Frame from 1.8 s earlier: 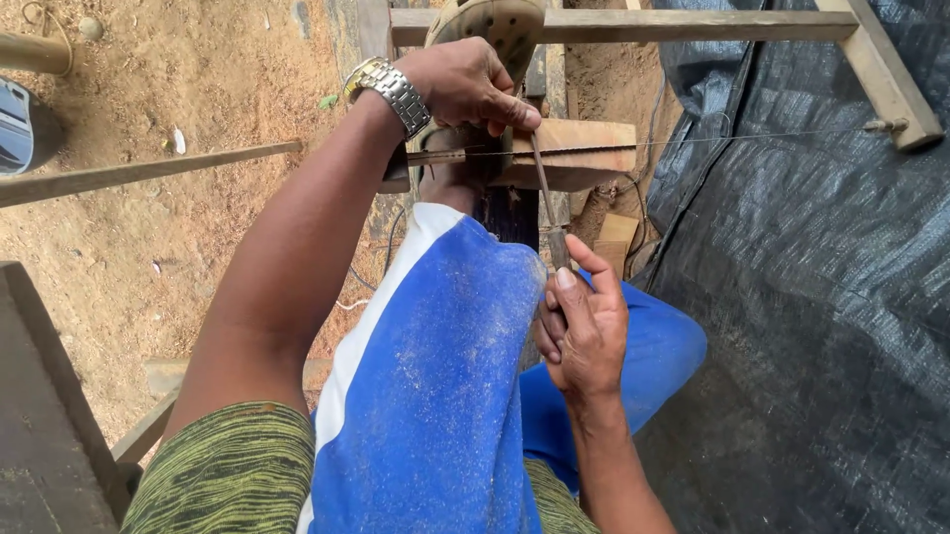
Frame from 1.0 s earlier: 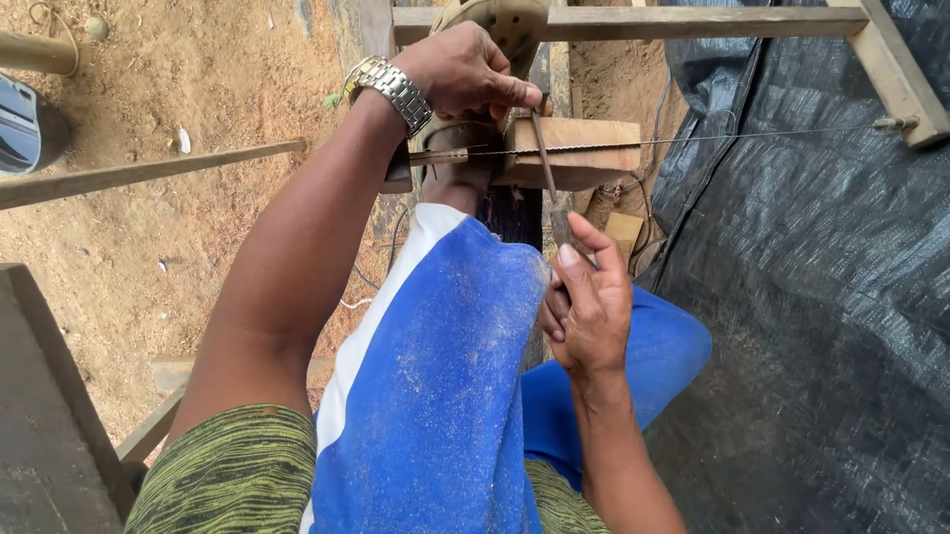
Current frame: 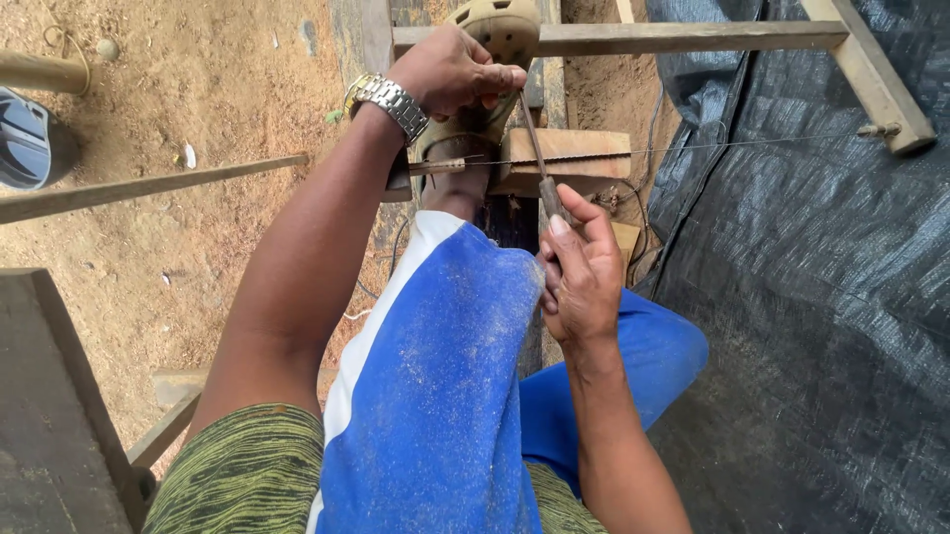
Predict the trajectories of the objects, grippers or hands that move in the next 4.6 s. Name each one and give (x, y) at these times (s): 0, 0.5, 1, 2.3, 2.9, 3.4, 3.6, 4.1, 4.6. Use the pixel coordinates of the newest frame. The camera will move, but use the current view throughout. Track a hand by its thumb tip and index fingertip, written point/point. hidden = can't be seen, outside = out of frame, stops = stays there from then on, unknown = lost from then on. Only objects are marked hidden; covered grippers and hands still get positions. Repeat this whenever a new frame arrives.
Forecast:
metal file with dark handle: (542, 172) (543, 193) (539, 220) (544, 188) (539, 175) (539, 207) (535, 179) (535, 223) (536, 215)
left hand: (522, 76)/(486, 102) (526, 106)/(488, 117) (522, 134)/(487, 133) (529, 98)/(490, 116) (520, 80)/(485, 105) (524, 120)/(496, 127) (519, 87)/(481, 104) (520, 132)/(491, 137) (523, 125)/(490, 133)
right hand: (558, 222)/(560, 190) (559, 250)/(561, 219) (554, 280)/(555, 248) (559, 248)/(561, 215) (549, 228)/(554, 196) (552, 266)/(554, 233) (549, 234)/(552, 203) (546, 281)/(550, 248) (552, 278)/(555, 244)

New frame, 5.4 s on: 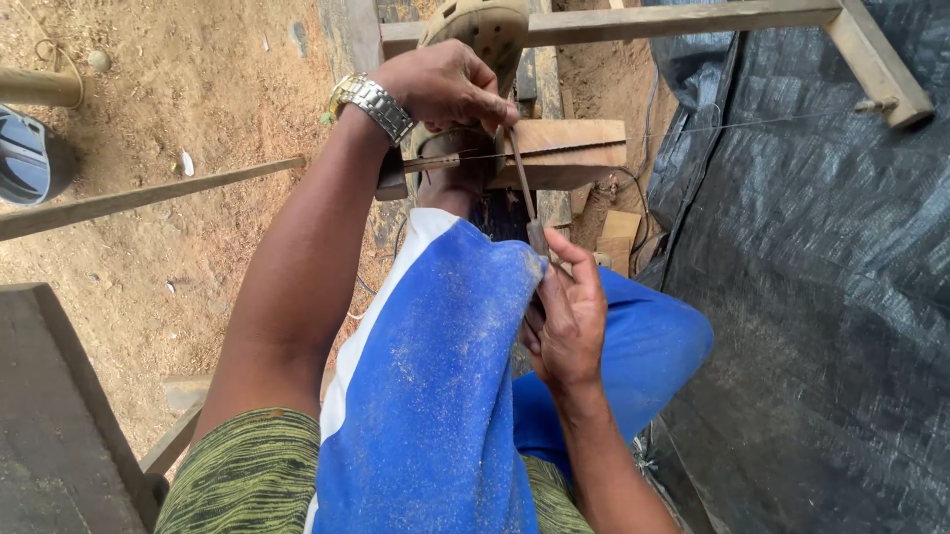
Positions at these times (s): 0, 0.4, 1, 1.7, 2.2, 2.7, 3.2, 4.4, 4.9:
metal file with dark handle: (530, 209) (525, 166) (531, 187) (532, 187) (527, 213) (521, 163) (527, 208) (528, 195) (525, 166)
left hand: (514, 118)/(489, 124) (514, 73)/(483, 97) (517, 97)/(486, 111) (516, 98)/(485, 110) (511, 121)/(481, 123) (505, 67)/(478, 91) (512, 121)/(488, 130) (512, 104)/(484, 118) (509, 69)/(486, 89)
right hand: (546, 266)/(548, 235) (538, 219)/(542, 189) (545, 244)/(545, 212) (543, 238)/(543, 208) (540, 268)/(541, 240) (533, 218)/(538, 185) (540, 261)/(543, 231) (547, 261)/(549, 229) (539, 218)/(541, 185)

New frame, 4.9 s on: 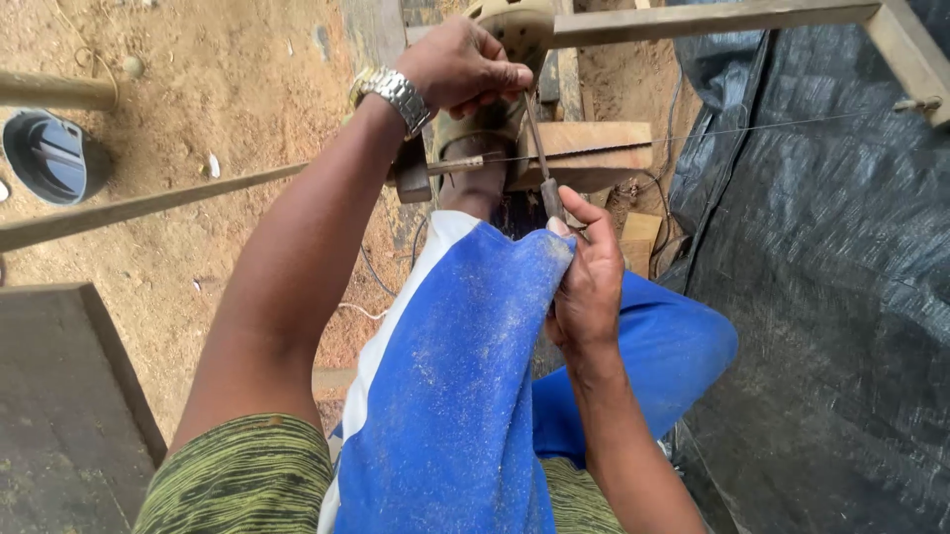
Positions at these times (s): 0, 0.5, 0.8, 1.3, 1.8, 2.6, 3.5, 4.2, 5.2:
metal file with dark handle: (545, 171) (543, 207) (546, 175) (536, 206) (540, 217) (542, 224) (540, 195) (540, 192) (533, 174)
left hand: (528, 75)/(506, 95) (527, 117)/(511, 126) (529, 76)/(508, 96) (524, 116)/(505, 126) (525, 123)/(509, 134) (530, 134)/(511, 144) (526, 100)/(512, 116) (526, 97)/(508, 113) (517, 77)/(496, 95)
right hand: (558, 223)/(560, 190) (561, 264)/(561, 235) (561, 231)/(562, 197) (553, 264)/(556, 238) (554, 273)/(554, 240) (556, 279)/(560, 248) (555, 248)/(555, 220) (554, 247)/(556, 218) (543, 231)/(547, 198)

